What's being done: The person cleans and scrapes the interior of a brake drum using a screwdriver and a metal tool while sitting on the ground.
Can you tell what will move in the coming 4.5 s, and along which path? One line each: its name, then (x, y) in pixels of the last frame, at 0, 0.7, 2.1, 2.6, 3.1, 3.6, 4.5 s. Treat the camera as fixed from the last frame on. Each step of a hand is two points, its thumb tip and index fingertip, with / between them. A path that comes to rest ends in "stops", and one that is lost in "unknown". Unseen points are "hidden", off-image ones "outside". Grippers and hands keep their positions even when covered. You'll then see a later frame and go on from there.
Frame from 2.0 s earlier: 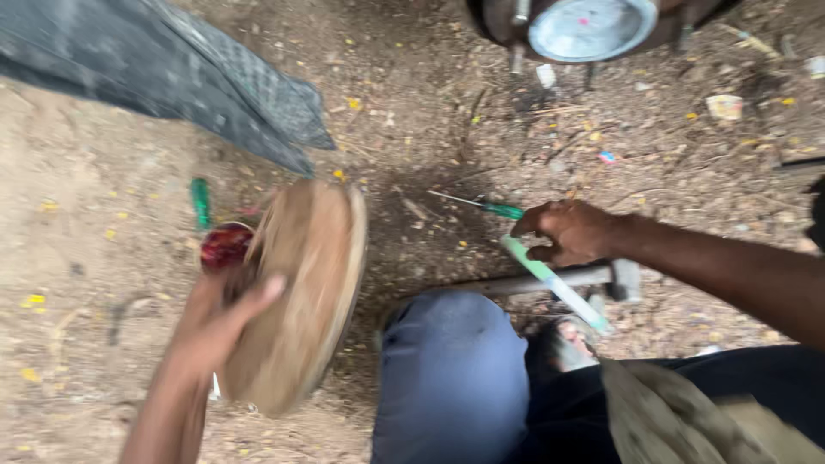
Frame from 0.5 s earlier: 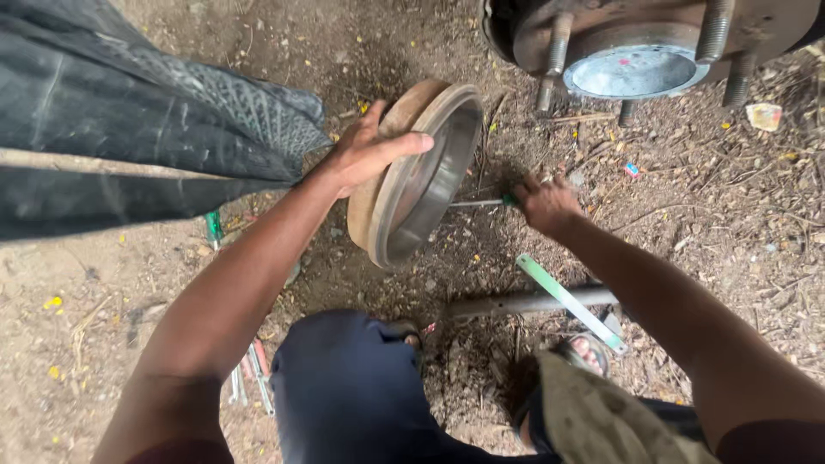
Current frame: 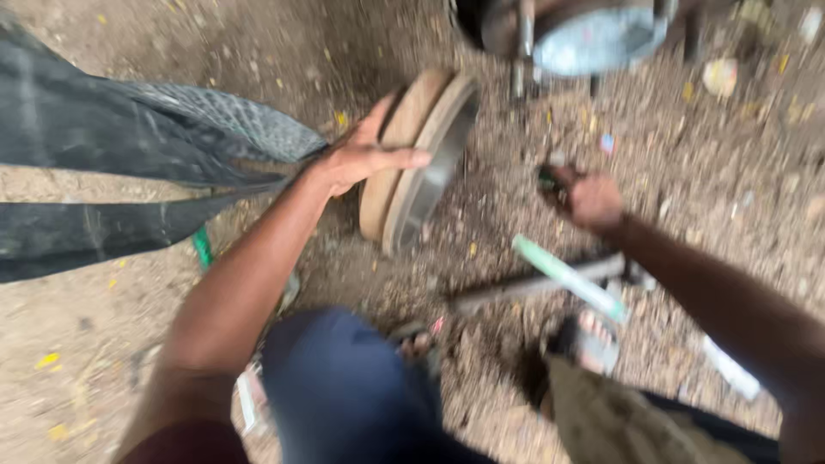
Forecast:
rusty brake drum: (419, 161) (422, 161) (422, 147) (422, 153) (427, 137) (431, 143) (428, 136)
green-handled screwdriver: (548, 178) (449, 249) (503, 146) (476, 187) (470, 195) (483, 143) (505, 109)
left hand: (422, 162)/(386, 97) (440, 143)/(378, 90) (444, 132)/(387, 71) (444, 145)/(390, 77) (416, 140)/(375, 70) (448, 127)/(390, 73) (443, 118)/(386, 63)
right hand: (537, 192)/(539, 169) (460, 245)/(463, 235) (508, 157)/(504, 143) (486, 197)/(489, 196) (472, 218)/(476, 214) (496, 170)/(485, 157) (513, 146)/(513, 127)

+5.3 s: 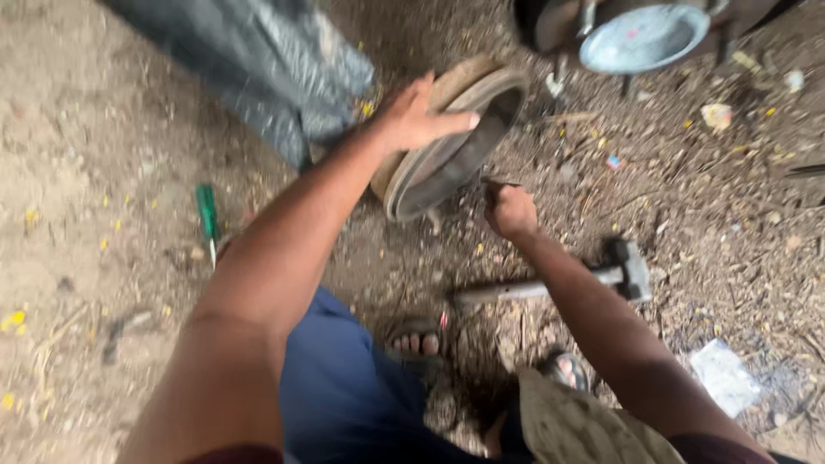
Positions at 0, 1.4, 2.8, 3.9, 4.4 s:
rusty brake drum: (451, 139) (455, 137) (518, 192) (538, 205) (572, 254)
green-handled screwdriver: (490, 184) (453, 208) hidden (566, 229) (566, 229)
green hacksaw blade: (565, 264) (565, 264) (565, 264) (571, 297) (675, 357)
left hand: (471, 124)/(425, 71) (472, 124)/(428, 72) (533, 228)/(504, 170) (605, 157)/(569, 147) (640, 215)/(597, 207)
right hand: (488, 200)/(496, 208) (463, 229)/(457, 213) (607, 171)/(589, 177) (549, 289)/(542, 279) (647, 308)/(660, 307)

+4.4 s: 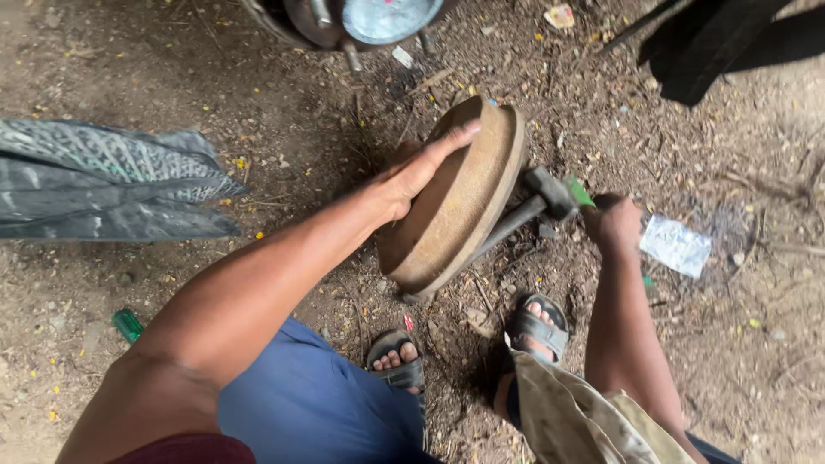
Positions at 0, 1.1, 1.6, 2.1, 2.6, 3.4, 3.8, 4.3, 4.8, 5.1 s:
rusty brake drum: (456, 197) (430, 177) (423, 180) (420, 176) (428, 180) (429, 178) (425, 172) (434, 175) stops
green hacksaw blade: (608, 235) (517, 214) stops
dirty off-white rag: (586, 415) (736, 211) (519, 256) (474, 241) (503, 192) (497, 208) (507, 213) (488, 213) (499, 218) (552, 191)
left hand: (473, 136)/(465, 143) (435, 118)/(446, 132) (453, 152)/(406, 104) (452, 140)/(406, 100) (454, 151)/(409, 113) (463, 148)/(417, 107) (463, 139)/(415, 98) (471, 147)/(423, 101) (468, 150)/(421, 108) (464, 151)/(422, 112)
right hand: (580, 203)/(592, 195) (564, 181)/(574, 172) (529, 193)/(518, 186) (423, 289)/(407, 270) (473, 185)/(461, 151) (467, 206)/(449, 183) (501, 187)/(485, 189) (444, 247)/(429, 234) (449, 252)/(446, 245) (598, 142)/(581, 135)

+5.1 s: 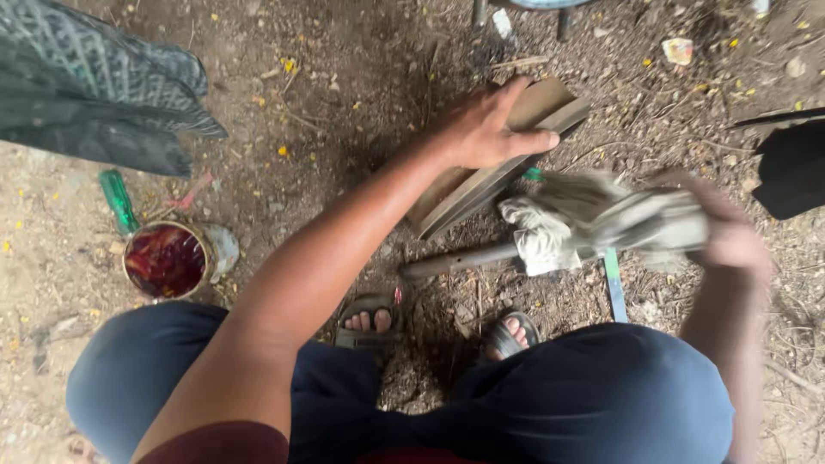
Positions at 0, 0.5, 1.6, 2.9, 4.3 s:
rusty brake drum: (496, 157) (502, 154) (500, 160) (502, 156) (446, 208)
green hacksaw blade: (615, 284) (615, 284) (615, 284) (624, 259) (588, 206)
dirty off-white rag: (606, 222) (625, 247) (535, 226) (532, 295) (532, 295)
left hand: (550, 143)/(519, 80) (552, 133)/(520, 79) (553, 145)/(522, 74) (552, 133)/(521, 64) (387, 213)/(370, 216)
right hand: (682, 194)/(662, 178) (676, 230)/(693, 208) (463, 236)/(462, 220) (624, 245)/(643, 240) (580, 189)/(577, 152)

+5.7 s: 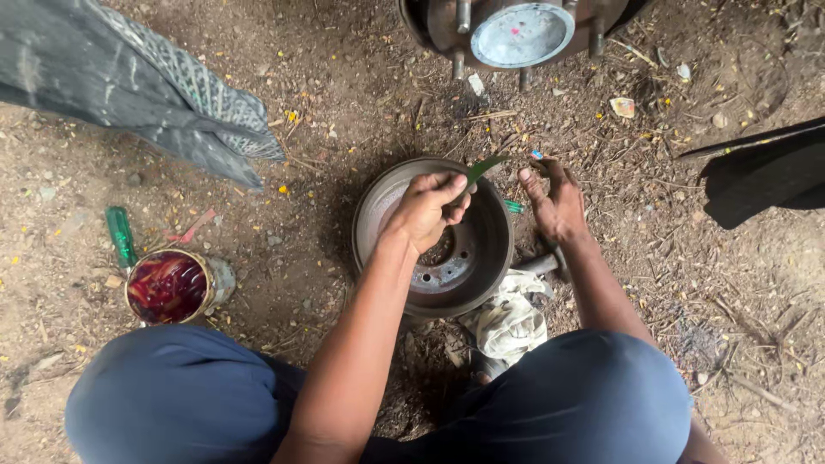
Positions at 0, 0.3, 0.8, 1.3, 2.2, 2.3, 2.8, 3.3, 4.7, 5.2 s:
green hacksaw blade: (482, 170) (490, 169) (511, 197) (503, 206) (495, 219) (495, 219) (492, 223) (486, 229) (483, 229) (486, 211)
left hand: (462, 177)/(469, 189) (472, 191)/(478, 198) (493, 219)/(490, 225) (488, 224)/(484, 225) (489, 230)/(484, 230) (490, 232)/(485, 236) (487, 233)/(467, 224) (480, 238)/(475, 241) (487, 234)/(473, 240) (490, 224)/(484, 226)
right hand: (522, 172)/(537, 161) (523, 183)/(522, 176) (523, 186)/(515, 178) (518, 185)/(501, 195) (507, 187)/(488, 198) (509, 188)/(492, 199) (505, 191)/(503, 192) (497, 197)/(495, 201) (502, 205)/(497, 203) (507, 192)/(516, 204)

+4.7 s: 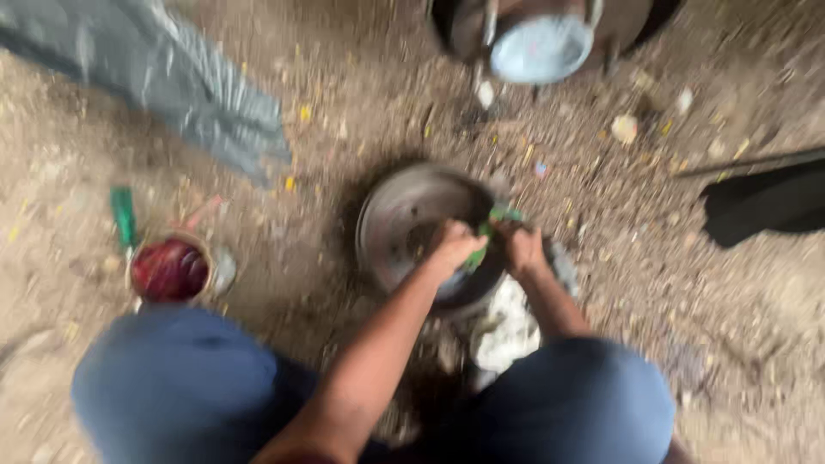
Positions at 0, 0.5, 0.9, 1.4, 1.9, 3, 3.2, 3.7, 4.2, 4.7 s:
rusty brake drum: (432, 238) (432, 238) (432, 238) (432, 238) (433, 251) (453, 205) (436, 200) (404, 190) (391, 169) (394, 169)
green hacksaw blade: (482, 242) (485, 224) (530, 274) (574, 315) (574, 315) (574, 315) (574, 315) hidden hidden hidden
broken piece of hacksaw blade: hidden (511, 207) (547, 234) hidden hidden (455, 231) (462, 204) hidden hidden hidden
left hand: (486, 248)/(472, 254) (489, 238)/(483, 239) (522, 283)/(514, 280) (422, 198)/(421, 197) (365, 234)/(343, 223) (444, 185)/(428, 152) (445, 178)/(430, 163) (449, 210)/(445, 164) (447, 199)/(445, 156) (443, 193)/(445, 150)
right hand: (500, 219)/(496, 217) (506, 207)/(514, 218) (535, 234)/(532, 228) (630, 283)/(626, 303) (489, 269)/(506, 270) (454, 240)/(451, 230) (468, 214)/(479, 220) (458, 222)/(464, 223) (464, 239)/(473, 241) (466, 230)/(472, 233)

